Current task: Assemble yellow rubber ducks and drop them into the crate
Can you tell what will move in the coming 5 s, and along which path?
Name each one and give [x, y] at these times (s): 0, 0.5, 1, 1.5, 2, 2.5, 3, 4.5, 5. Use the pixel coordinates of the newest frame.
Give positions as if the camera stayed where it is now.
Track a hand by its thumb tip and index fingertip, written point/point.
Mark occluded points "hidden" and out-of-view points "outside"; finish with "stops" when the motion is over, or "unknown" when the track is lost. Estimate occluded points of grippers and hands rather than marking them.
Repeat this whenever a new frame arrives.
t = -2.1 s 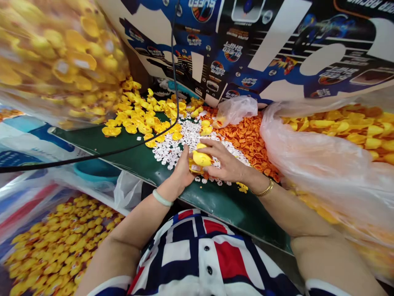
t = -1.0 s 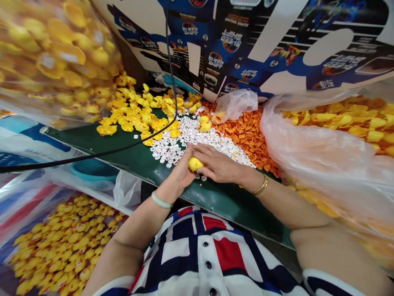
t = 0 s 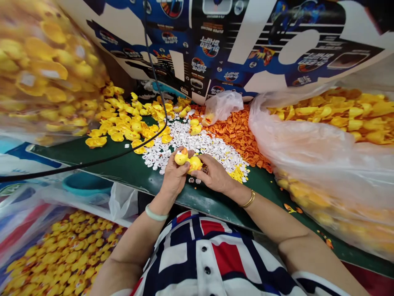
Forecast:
yellow toy duck: [189, 161] [191, 166] [157, 187] hidden hidden hidden hidden hidden hidden
yellow duck half shell with white patch: [195, 127] [195, 127] [195, 127] [195, 127] [195, 127] [195, 127] [195, 127] [197, 120] [187, 132]
orange duck beak: hidden hidden hidden hidden [202, 168] [178, 174] [190, 177] [211, 146] [214, 146]
left hand: [191, 161]/[183, 148] [183, 148]/[187, 152] [149, 170]/[152, 171] [110, 180]/[105, 178] [195, 176]/[190, 168] [177, 173]/[178, 168] [188, 175]/[188, 171] [208, 123]/[197, 119] [187, 122]/[190, 120]
right hand: [191, 173]/[194, 162] [188, 181]/[194, 158] [190, 183]/[186, 173] [199, 156]/[196, 158] [203, 167]/[202, 169] [191, 181]/[193, 179] [193, 170]/[192, 170] [211, 148]/[210, 142] [214, 148]/[211, 141]

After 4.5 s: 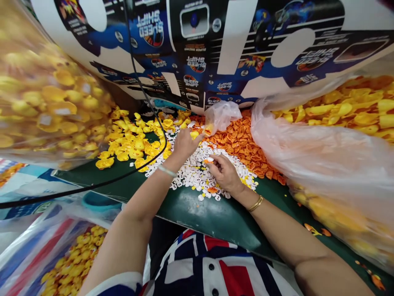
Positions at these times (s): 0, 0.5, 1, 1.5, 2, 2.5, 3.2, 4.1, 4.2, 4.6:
yellow duck half shell with white patch: [195, 134] [184, 149] [191, 191] [190, 194] [191, 199] [186, 204] [170, 190] [177, 182] [180, 183] [184, 183]
orange duck beak: [208, 162] [210, 164] [201, 181] [197, 185] [197, 189] [194, 192] [177, 176] [181, 172] [183, 172] [187, 171]
left hand: [205, 137]/[194, 134] [181, 141]/[186, 137] [192, 179]/[195, 173] [192, 180]/[195, 178] [190, 186]/[197, 181] [188, 189]/[198, 186] [164, 175]/[174, 170] [171, 167]/[176, 168] [174, 167]/[179, 167] [180, 168]/[184, 170]
right hand: [208, 165]/[208, 158] [209, 166]/[207, 158] [202, 185]/[201, 179] [199, 189]/[200, 183] [199, 191]/[194, 183] [197, 198]/[188, 184] [194, 193]/[196, 193] [195, 187]/[196, 188] [192, 191]/[192, 190] [192, 197]/[189, 194]

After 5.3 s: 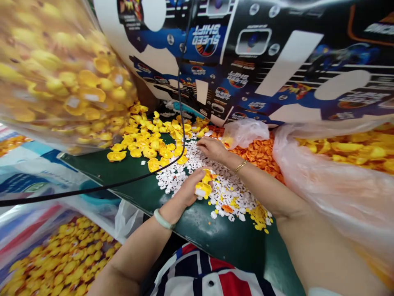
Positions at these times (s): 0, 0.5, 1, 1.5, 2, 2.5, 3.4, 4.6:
yellow duck half shell with white patch: [204, 186] [201, 189] [192, 187] [199, 192] [199, 200] [203, 208] [206, 201] [201, 213]
orange duck beak: [213, 176] [213, 181] [199, 176] [207, 184] hidden hidden [203, 188] hidden
yellow duck half shell: hidden [192, 148] [215, 181] [227, 168] [202, 197] [205, 205] [206, 200] [202, 211]
left hand: [206, 171]/[210, 169] [204, 176]/[211, 173] [188, 168]/[195, 171] [189, 171]/[204, 179] [188, 174]/[207, 180] [205, 189]/[211, 185] [209, 204]/[202, 182] [202, 187]/[203, 186]
right hand: [198, 146]/[196, 146] [195, 147]/[195, 148] [217, 173]/[214, 166] [223, 178]/[221, 165] [206, 207]/[195, 197] [206, 217]/[197, 193] [206, 216]/[208, 198] [207, 222]/[204, 208]

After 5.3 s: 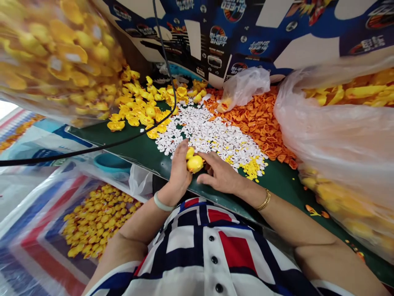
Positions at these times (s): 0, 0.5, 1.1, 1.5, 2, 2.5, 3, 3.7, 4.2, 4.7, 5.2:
yellow duck half shell with white patch: [194, 163] [196, 176] hidden hidden hidden hidden hidden hidden hidden hidden hidden
yellow duck half shell: [195, 162] [197, 175] hidden hidden hidden hidden hidden hidden hidden hidden hidden
orange duck beak: hidden hidden hidden [209, 128] [195, 159] [181, 159] [183, 161] [188, 159] [193, 167] [197, 169] [198, 163]
left hand: [188, 144]/[189, 142] [191, 160]/[193, 165] [109, 192]/[107, 190] [187, 152]/[186, 146] [193, 160]/[194, 153] [182, 161]/[182, 154] [184, 162]/[184, 156] [188, 160]/[188, 154] [193, 167]/[195, 160] [197, 172]/[203, 169] [195, 163]/[200, 157]
right hand: [194, 177]/[196, 157] [186, 188]/[191, 170] [210, 119]/[211, 120] [210, 127]/[209, 130] [195, 154]/[196, 156] [193, 157]/[194, 159] [193, 155]/[193, 157] [198, 159]/[191, 160] [196, 164]/[195, 163] [200, 171]/[201, 168] [200, 159]/[202, 157]

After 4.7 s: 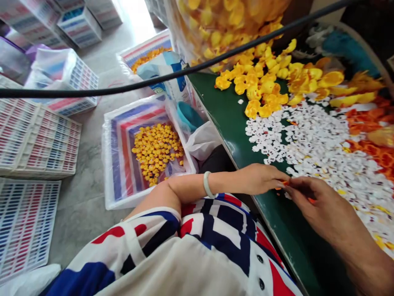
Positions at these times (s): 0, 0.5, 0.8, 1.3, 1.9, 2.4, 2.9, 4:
orange duck beak: [286, 183] [303, 181] [302, 183] [301, 182] [304, 181] [319, 176] [296, 172] [344, 186]
small white plastic piece: [304, 178] [312, 179] [312, 180] [310, 181] [309, 182] [328, 174] [302, 170] [350, 183]
left hand: [287, 186]/[296, 190] [313, 180]/[310, 176] [309, 181]/[310, 177] [308, 183]/[307, 176] [301, 184]/[309, 178] [306, 159]/[303, 157] [337, 78]/[325, 73] [354, 154]/[340, 156]
right hand: [288, 187]/[288, 184] [310, 178]/[310, 177] [319, 180]/[312, 176] [314, 182]/[305, 180] [307, 181]/[301, 181] [317, 181]/[326, 169] [293, 175]/[299, 166] [351, 192]/[348, 175]

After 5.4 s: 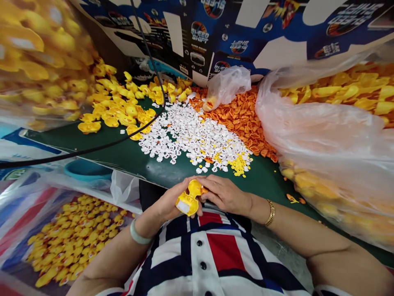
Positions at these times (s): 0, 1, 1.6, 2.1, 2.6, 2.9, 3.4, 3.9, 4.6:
orange duck beak: [204, 191] [193, 164] [190, 156] [189, 144] [195, 146] [194, 142] [196, 142] stops
yellow duck half shell with white patch: [190, 200] [181, 173] [182, 166] [184, 155] [190, 155] stops
left hand: [189, 177]/[205, 177] [181, 159]/[190, 155] [182, 152]/[188, 148] [181, 140]/[185, 139] [189, 141]/[191, 140] [187, 138]/[189, 138] [188, 138]/[192, 137] [189, 139]/[194, 139] [187, 138]/[195, 139]
right hand: [203, 195]/[193, 179] [200, 163]/[200, 164] [202, 168]/[202, 170] [203, 166]/[202, 167] [198, 168]/[194, 167] [197, 162]/[195, 162] [204, 106]/[201, 102] [227, 99]/[226, 102] [189, 95]/[187, 96]

